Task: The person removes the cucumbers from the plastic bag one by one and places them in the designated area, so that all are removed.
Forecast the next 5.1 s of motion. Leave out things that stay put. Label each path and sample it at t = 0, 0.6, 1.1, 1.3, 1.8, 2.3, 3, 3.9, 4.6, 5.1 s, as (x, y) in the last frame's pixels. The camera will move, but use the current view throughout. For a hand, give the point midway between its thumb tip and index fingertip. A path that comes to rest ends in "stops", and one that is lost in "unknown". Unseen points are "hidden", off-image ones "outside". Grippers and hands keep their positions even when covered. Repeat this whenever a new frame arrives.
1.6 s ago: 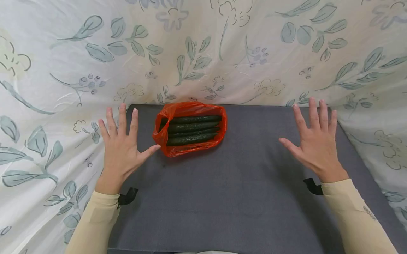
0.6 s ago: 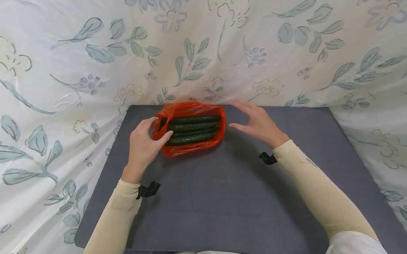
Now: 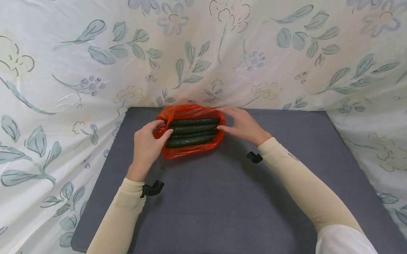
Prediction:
left hand: (170, 126) (171, 126) (172, 125) (172, 124) (169, 122) (164, 121) stops
right hand: (218, 120) (208, 120) (200, 122) (198, 123) (197, 127) (198, 129) (196, 129) (199, 123) (209, 118) (217, 116)

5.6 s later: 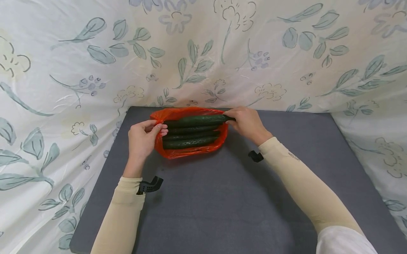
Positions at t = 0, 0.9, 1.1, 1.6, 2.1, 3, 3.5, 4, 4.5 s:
dark green cucumber: (203, 120) (225, 116) (229, 114) (239, 114) (251, 113) (258, 118) (257, 121) stops
right hand: (226, 118) (245, 117) (249, 115) (260, 115) (272, 115) (278, 120) (276, 122) (273, 122) (272, 123)

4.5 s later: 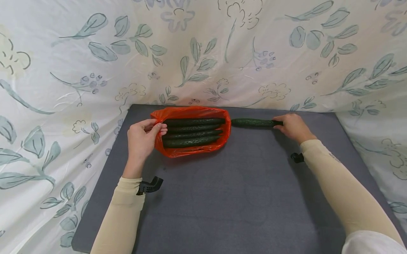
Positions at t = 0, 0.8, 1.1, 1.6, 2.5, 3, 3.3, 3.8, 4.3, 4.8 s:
right hand: (276, 123) (275, 126) (274, 127) (274, 127) (260, 119) (247, 118) (239, 120) (229, 122) (219, 124) (212, 129)

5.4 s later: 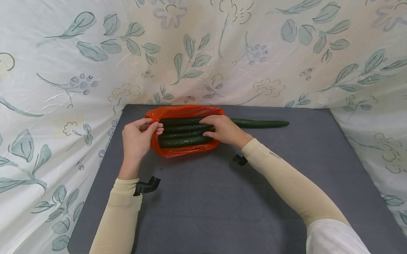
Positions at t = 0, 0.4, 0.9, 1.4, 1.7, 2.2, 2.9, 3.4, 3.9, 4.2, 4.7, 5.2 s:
right hand: (203, 130) (200, 133) (199, 136) (199, 138) (200, 139) (200, 141) (200, 141) (200, 138) (198, 135) (198, 134) (195, 136) (192, 138)

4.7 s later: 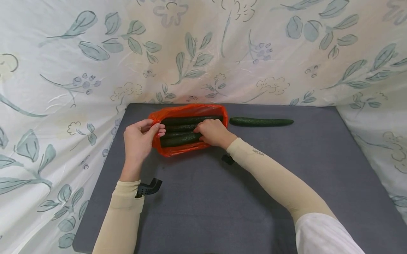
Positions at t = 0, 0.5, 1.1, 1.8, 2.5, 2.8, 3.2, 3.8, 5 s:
dark green cucumber: (188, 139) (188, 139) (187, 140) (187, 140) (187, 139) (187, 138) (186, 138) (186, 137) (197, 130)
right hand: (198, 135) (195, 137) (194, 138) (198, 139) (198, 136) (197, 134) (198, 135) (199, 135) (226, 126)

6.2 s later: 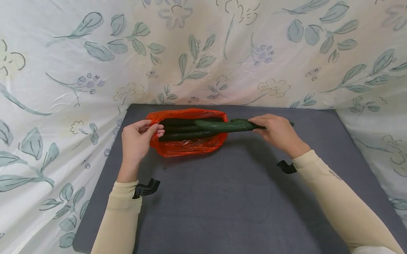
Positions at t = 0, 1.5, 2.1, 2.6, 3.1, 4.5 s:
dark green cucumber: (229, 127) (262, 124) (263, 130) (262, 132) stops
right hand: (254, 127) (285, 125) (286, 130) (284, 132) stops

